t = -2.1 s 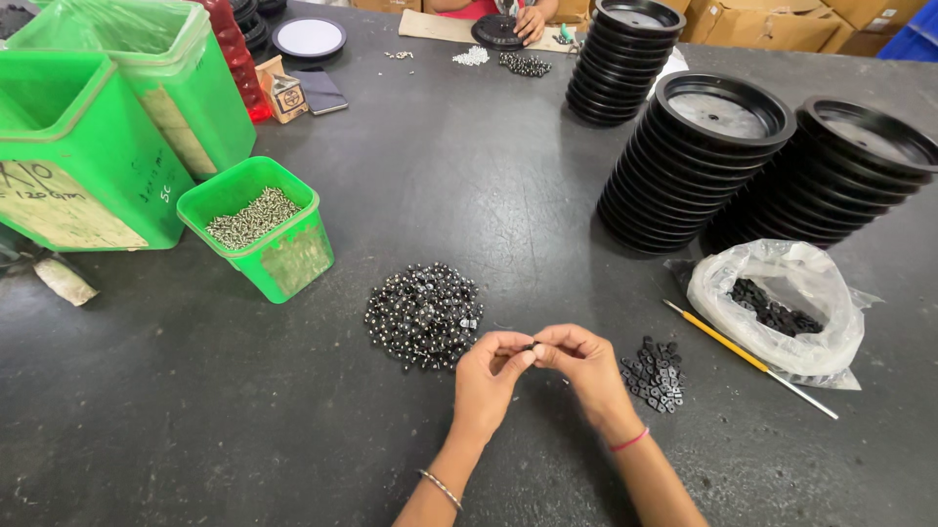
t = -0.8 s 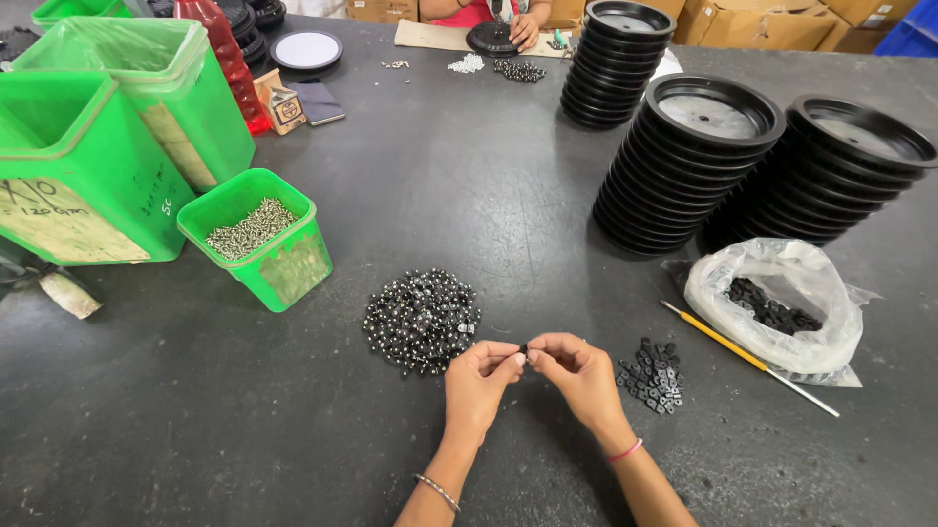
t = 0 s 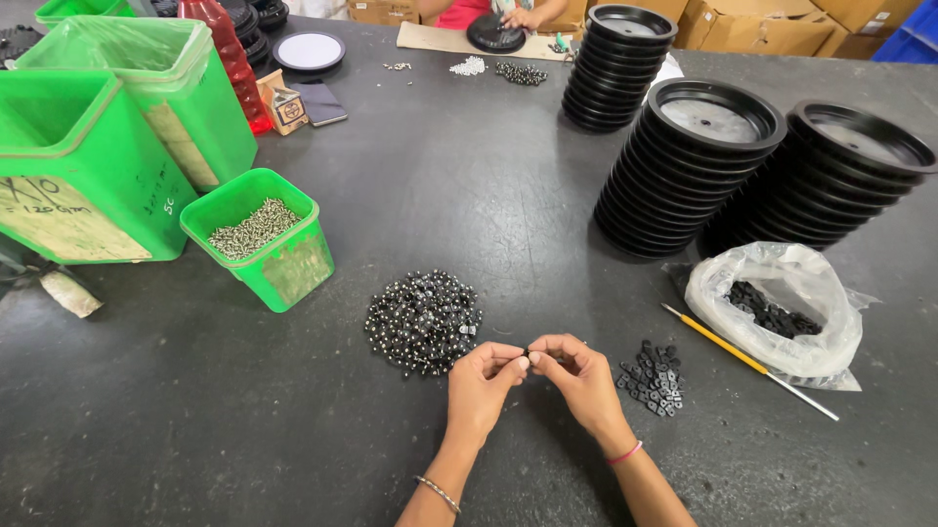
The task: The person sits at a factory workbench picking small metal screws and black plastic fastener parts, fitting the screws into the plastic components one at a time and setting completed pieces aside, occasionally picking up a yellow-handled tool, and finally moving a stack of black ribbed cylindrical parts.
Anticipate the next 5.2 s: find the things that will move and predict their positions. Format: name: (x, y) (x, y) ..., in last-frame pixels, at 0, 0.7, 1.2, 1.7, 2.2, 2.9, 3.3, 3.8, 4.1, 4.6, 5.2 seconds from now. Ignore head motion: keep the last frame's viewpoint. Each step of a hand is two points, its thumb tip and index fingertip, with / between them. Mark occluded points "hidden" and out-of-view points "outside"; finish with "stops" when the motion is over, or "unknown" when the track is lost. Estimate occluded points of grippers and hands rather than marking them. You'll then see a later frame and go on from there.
pile of flat black plastic parts: (652, 379) (652, 379) (636, 359) (619, 336) (618, 325) stops
small black plastic fastener: (526, 353) (503, 338) hidden hidden hidden hidden hidden hidden hidden hidden hidden
small black plastic fastener: hidden hidden hidden hidden hidden (532, 355) (508, 343) (520, 348) (522, 350) (527, 346) (509, 339)
left hand: (524, 362)/(523, 356) (497, 345)/(494, 337) (446, 328)/(432, 304) (471, 337)/(463, 314) (500, 351)/(497, 331) (529, 359)/(525, 345) (509, 353)/(505, 336) (514, 354)/(511, 345) (515, 356)/(514, 349) (522, 354)/(526, 344) (507, 347)/(510, 335)
right hand: (539, 358)/(534, 351) (563, 362)/(566, 337) (603, 340)/(622, 303) (640, 307)/(636, 278) (642, 361)/(639, 351) (550, 358)/(543, 349) (540, 355)/(537, 344) (531, 357)/(533, 347) (529, 357)/(532, 346) (537, 350)/(533, 342) (543, 374)/(543, 364)

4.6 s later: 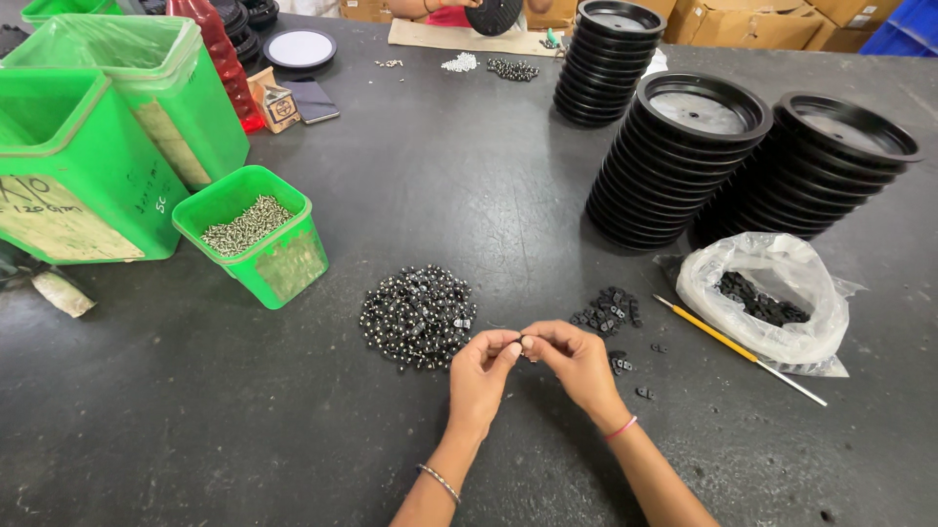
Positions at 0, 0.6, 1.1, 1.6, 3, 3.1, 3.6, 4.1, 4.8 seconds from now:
small black plastic fastener: (520, 340) (503, 333) (523, 347) (527, 352) hidden hidden hidden hidden hidden
right hand: (531, 343)/(526, 336) (537, 367)/(537, 357) (535, 352)/(537, 344) (539, 353)/(539, 342) (561, 351)/(560, 341) (540, 360)/(537, 350) (541, 358)/(538, 347) (533, 357)/(535, 348) (534, 352)/(531, 344)

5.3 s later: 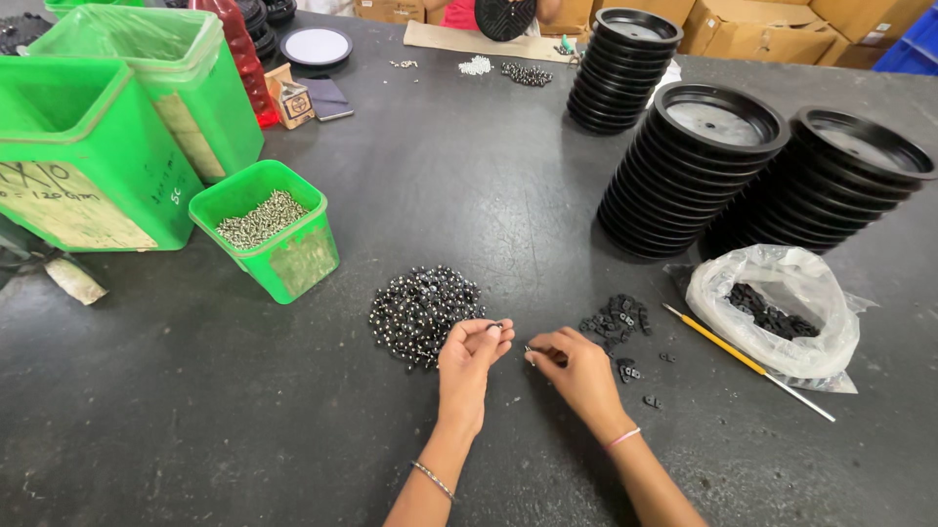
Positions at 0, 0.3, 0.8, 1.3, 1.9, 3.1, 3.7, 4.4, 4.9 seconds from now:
small black plastic fastener: (497, 325) (496, 324) (520, 341) (523, 344) (525, 346) hidden hidden hidden hidden
left hand: (495, 332)/(495, 326) (499, 334)/(499, 323) (518, 350)/(516, 340) (518, 351)/(518, 343) (520, 353)/(521, 346) (463, 326)/(459, 308) (524, 355)/(521, 344) stops
right hand: (530, 356)/(533, 343) (530, 356)/(532, 350) (537, 348)/(538, 346) (538, 352)/(535, 343) (534, 354)/(531, 352) (629, 367)/(626, 355) (546, 351)/(540, 342) (549, 337)/(547, 337) (541, 346)/(536, 338)

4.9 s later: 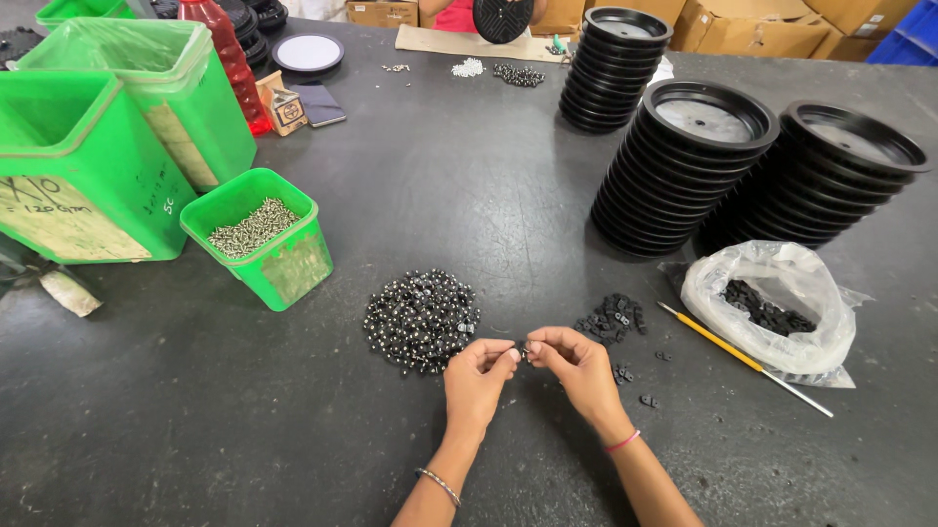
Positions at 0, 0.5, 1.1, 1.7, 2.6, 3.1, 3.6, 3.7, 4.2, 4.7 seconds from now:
small black plastic fastener: (520, 346) (522, 346) (525, 348) (517, 334) (498, 337) (505, 333) (516, 340) (516, 341) (521, 350) (516, 362)
left hand: (515, 353)/(514, 345) (519, 355)/(518, 348) (517, 356)/(517, 349) (511, 343)/(514, 334) (498, 343)/(500, 337) (502, 342)/(502, 334) (515, 349)/(512, 347) (514, 349)/(513, 347) (520, 357)/(516, 355) (509, 363)/(510, 361)
right hand: (538, 347)/(532, 340) (534, 350)/(527, 346) (535, 353)/(527, 344) (541, 342)/(536, 321) (529, 361)/(527, 353) (528, 351)/(527, 341) (529, 347)/(526, 342) (529, 348)/(527, 342) (530, 359)/(525, 347) (616, 334)/(619, 322)

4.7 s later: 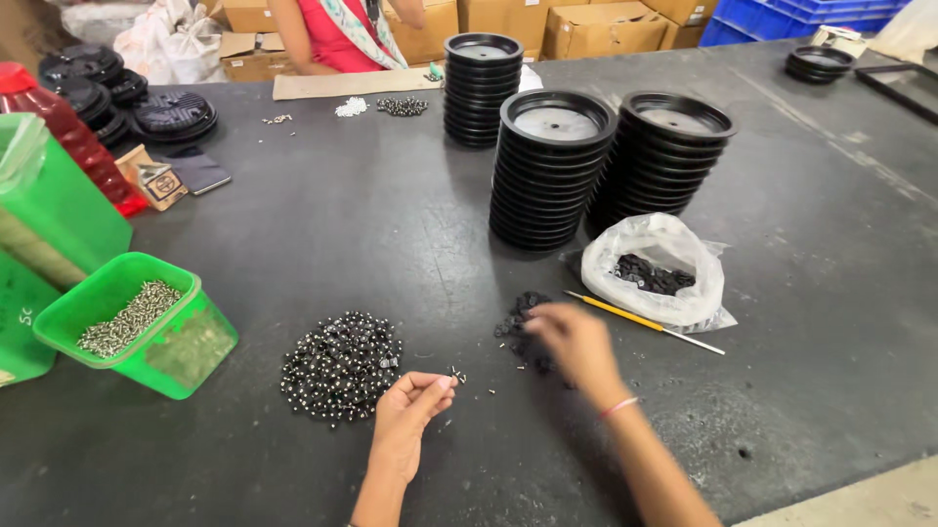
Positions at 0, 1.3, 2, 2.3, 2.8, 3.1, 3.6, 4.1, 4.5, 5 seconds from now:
yellow-handled metal tool: (645, 322) (551, 373) (550, 384) (548, 377) (550, 372) (555, 373) (561, 372) (661, 343) stops
left hand: (443, 384)/(445, 381) (442, 387)/(445, 376) (455, 396)/(453, 385) (449, 392)/(448, 380) (441, 384)/(445, 376) (445, 389)/(447, 381) (440, 383)/(440, 370) (390, 366)/(379, 345) (426, 371)/(424, 353) (447, 377)/(446, 369)
right hand: (536, 329)/(537, 317) (499, 388)/(494, 373) (501, 395)/(496, 382) (502, 394)/(495, 379) (502, 392)/(492, 374) (507, 393)/(493, 378) (520, 386)/(505, 375) (569, 335)/(559, 326) (539, 340)/(533, 333) (465, 364)/(462, 357)

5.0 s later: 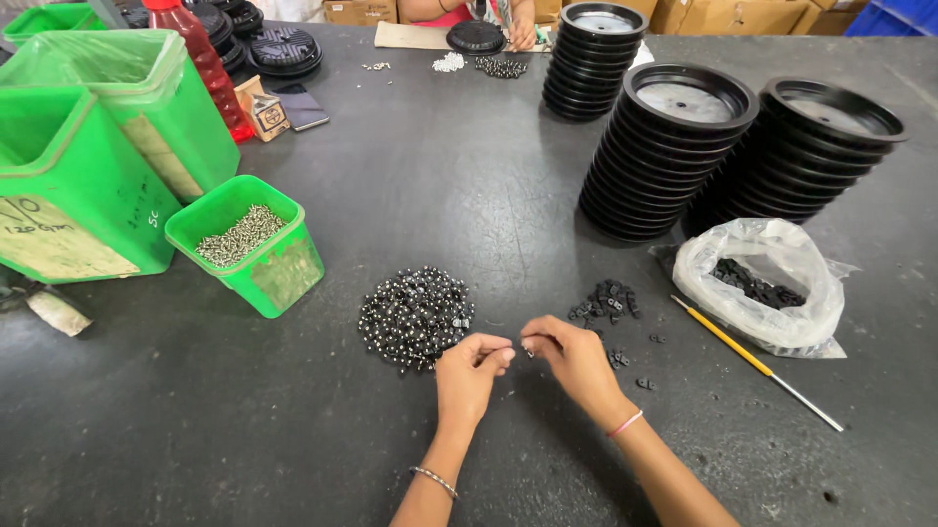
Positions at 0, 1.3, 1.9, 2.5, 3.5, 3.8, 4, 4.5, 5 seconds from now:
small black plastic fastener: (516, 344) (496, 336) (507, 341) (520, 346) (496, 329) (511, 340) (516, 342) stops
left hand: (509, 350)/(509, 341) (496, 342)/(494, 334) (505, 346)/(504, 340) (512, 353)/(514, 346) (496, 336)/(500, 328) (508, 349)/(511, 336) (513, 351)/(511, 343) stops
right hand: (532, 341)/(529, 334) (549, 357)/(544, 347) (535, 353)/(533, 342) (529, 356)/(528, 348) (556, 352)/(553, 339) (551, 352)/(548, 345) (539, 350)/(542, 340) (531, 352)/(534, 344) (536, 352)/(533, 341)

